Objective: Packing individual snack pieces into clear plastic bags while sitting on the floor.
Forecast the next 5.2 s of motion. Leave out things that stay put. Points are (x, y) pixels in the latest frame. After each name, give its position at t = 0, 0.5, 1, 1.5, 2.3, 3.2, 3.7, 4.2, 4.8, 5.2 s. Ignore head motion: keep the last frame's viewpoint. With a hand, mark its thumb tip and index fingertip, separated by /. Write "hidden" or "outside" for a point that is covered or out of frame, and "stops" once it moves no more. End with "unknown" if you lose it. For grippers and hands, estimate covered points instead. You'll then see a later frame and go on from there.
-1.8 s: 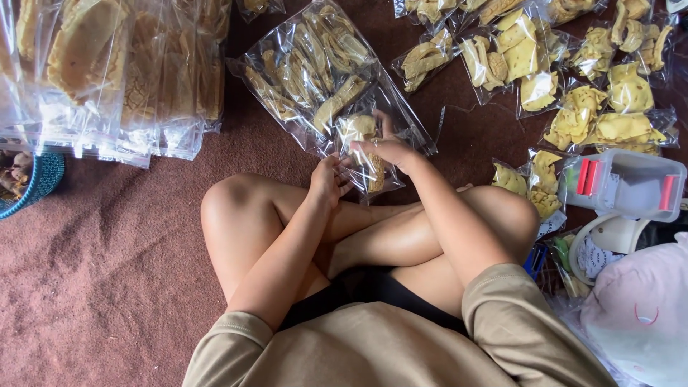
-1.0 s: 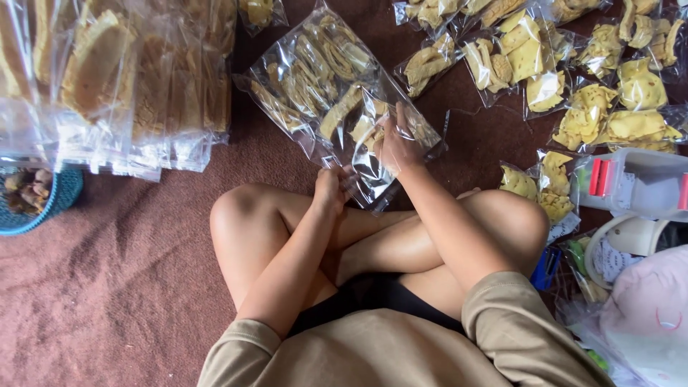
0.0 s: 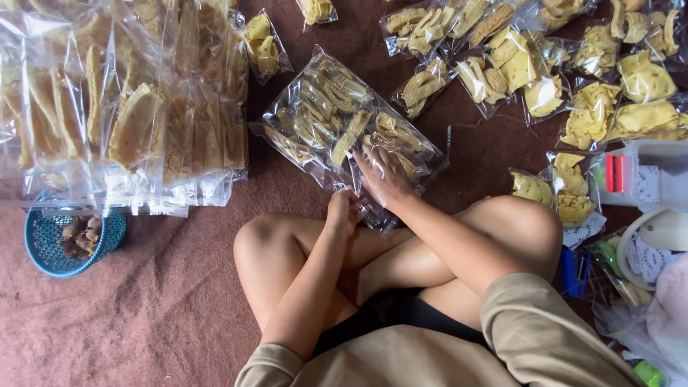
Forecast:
small packet of cracker strips: (392, 159) (390, 144) (386, 153) stops
small packet of cracker strips: (482, 80) (482, 80) (482, 80) (482, 80) (485, 96) (471, 110) (472, 110) (467, 113) (495, 77) (389, 157)
left hand: (352, 195)/(350, 188) (352, 193)/(350, 187) (351, 188)/(339, 188) (328, 172)/(307, 179) (302, 156)/(296, 157) (300, 154)/(298, 159) (301, 156)/(299, 160) (305, 155)/(300, 160) (307, 163)/(296, 160) (355, 173)/(368, 162)
right hand: (363, 174)/(355, 151) (378, 167)/(366, 146) (387, 188)/(386, 184) (395, 237)/(398, 235) (481, 121)/(503, 95) (458, 126)/(476, 117) (458, 127)/(476, 117) (454, 127)/(473, 119) (485, 93)/(512, 56) (403, 173)/(408, 125)

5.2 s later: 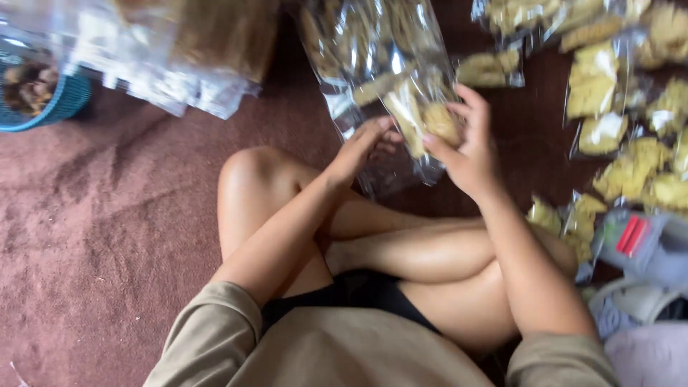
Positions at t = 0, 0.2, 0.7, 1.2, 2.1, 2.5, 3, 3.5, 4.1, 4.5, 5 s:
small packet of cracker strips: (424, 120) (411, 118) (408, 149) (403, 146) (411, 154) (414, 158) (393, 128) (396, 139) (395, 140) (396, 140) (403, 133)
left hand: (380, 124)/(394, 119) (390, 134)/(392, 122) (409, 160)/(404, 136) (408, 156)/(399, 143) (413, 173)/(395, 159) (412, 178)/(402, 156) (387, 126)/(379, 127) (373, 113)/(364, 128) (373, 116)/(371, 124) (361, 109)/(367, 106) (373, 116)/(372, 112)
right hand: (432, 144)/(464, 90) (405, 149)/(442, 97) (417, 135)/(428, 114) (425, 130)/(429, 113) (425, 129)/(432, 113) (442, 121)/(437, 123) (404, 143)/(408, 124) (397, 163)/(407, 135) (397, 166)/(410, 140) (403, 162)/(414, 127) (407, 146)/(413, 123)

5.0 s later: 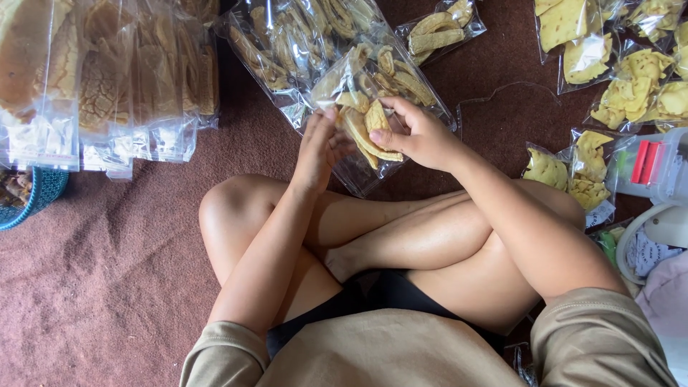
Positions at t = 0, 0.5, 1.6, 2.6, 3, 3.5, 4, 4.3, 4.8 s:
small packet of cracker strips: (363, 121) (364, 117) (364, 119) (356, 114) (373, 122) (389, 109) (394, 127) (397, 129) (384, 93)
left hand: (331, 111)/(335, 105) (367, 130)/(363, 121) (365, 132)/(362, 124) (366, 131)/(353, 118) (365, 147)/(365, 128) (376, 149)/(370, 127) (380, 154)/(367, 129) (381, 154)/(368, 135) (367, 135)/(345, 103)
right hand: (369, 135)/(374, 106) (375, 134)/(380, 103) (373, 134)/(381, 105) (369, 141)/(363, 108) (386, 104)/(390, 74) (403, 85)/(409, 73) (407, 84)/(416, 58) (411, 81)/(414, 80) (419, 73)/(438, 57)

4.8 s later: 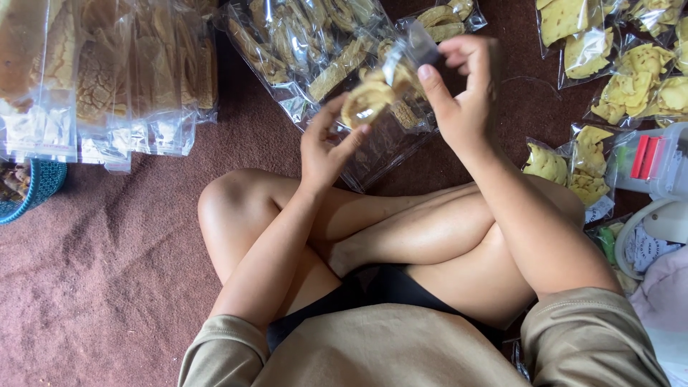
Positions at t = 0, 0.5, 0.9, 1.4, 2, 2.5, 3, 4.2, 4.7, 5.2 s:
large clear bag of snack packets: (335, 67) (335, 67) (335, 67) (335, 67) (335, 67) (335, 67) (335, 67) (335, 67) (336, 42) (340, 35)
small packet of cracker strips: (385, 88) (388, 86) (355, 113) (350, 119) (366, 140) (379, 119) (373, 117) (444, 45) (440, 65) (437, 82)
left hand: (367, 131)/(346, 98) (380, 148)/(370, 115) (354, 121)/(359, 121) (348, 118)/(352, 119) (369, 137)/(363, 144) (378, 151)/(379, 133) (369, 143)/(371, 133) (377, 171)/(371, 107) (383, 139)/(380, 106) (374, 132)/(379, 101)
right hand: (420, 67)/(439, 51) (380, 102)/(386, 97) (368, 117)/(367, 129) (365, 128)/(362, 126) (372, 112)/(371, 114) (398, 91)/(387, 76) (386, 102)/(383, 76) (472, 38)/(464, 5) unknown

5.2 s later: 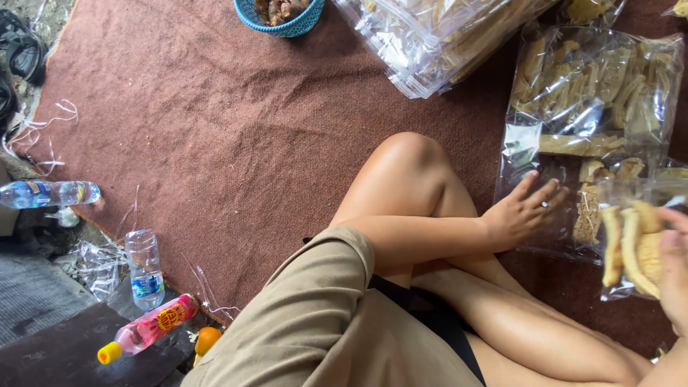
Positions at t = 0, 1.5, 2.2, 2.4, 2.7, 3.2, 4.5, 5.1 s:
large clear bag of snack packets: (586, 142) (550, 151) (547, 157) (546, 160) (550, 157) (554, 156) (552, 163) (537, 183)
small packet of cracker strips: (634, 245) (594, 204) (587, 207) (592, 210) (587, 222) stops
left hand: (529, 226)/(561, 210) (492, 199)/(486, 185) (486, 199)/(484, 194) (481, 200)/(479, 196) (490, 191)/(476, 177) (503, 191)/(480, 172) (515, 186)/(479, 170) (494, 187)/(472, 170)
right hand: (671, 233)/(659, 214) (550, 201)/(575, 178) (537, 203)/(558, 179) (525, 210)/(548, 182) (486, 265)/(497, 257) (658, 223)/(648, 218) (676, 239)/outside outside

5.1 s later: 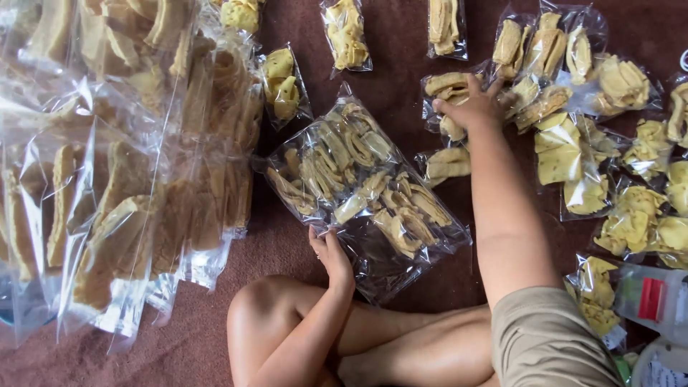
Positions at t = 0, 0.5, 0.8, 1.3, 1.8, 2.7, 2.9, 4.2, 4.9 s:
large clear bag of snack packets: (362, 196) (361, 187) (356, 174) (355, 173) (350, 171) (354, 168) (357, 185) (342, 187) (342, 187)
small packet of cracker strips: (448, 86) (481, 133) (488, 166) (484, 166) (484, 166) (504, 152) (548, 124) (393, 247) (401, 259)
small packet of cracker strips: (456, 120) (465, 225) (453, 254) (453, 254) (460, 245) (491, 98) stops
small packet of cracker strips: (447, 164) (475, 198) (495, 246) (502, 248) (509, 250) stops
left hand: (332, 233)/(312, 227) (333, 215)/(314, 215) (327, 211)/(310, 211) (330, 217)/(311, 216) (330, 217)/(310, 217) (334, 215)/(314, 216) (331, 228)/(301, 220) (398, 268)/(395, 235) (400, 265)/(401, 250)
right hand: (436, 100)/(472, 73) (463, 152)/(495, 137) (478, 186)/(508, 170) (467, 184)/(484, 181) (460, 236)/(476, 233) (497, 164)/(524, 148) (533, 149)/(582, 121) (397, 223)/(401, 200) (416, 212)/(414, 203)

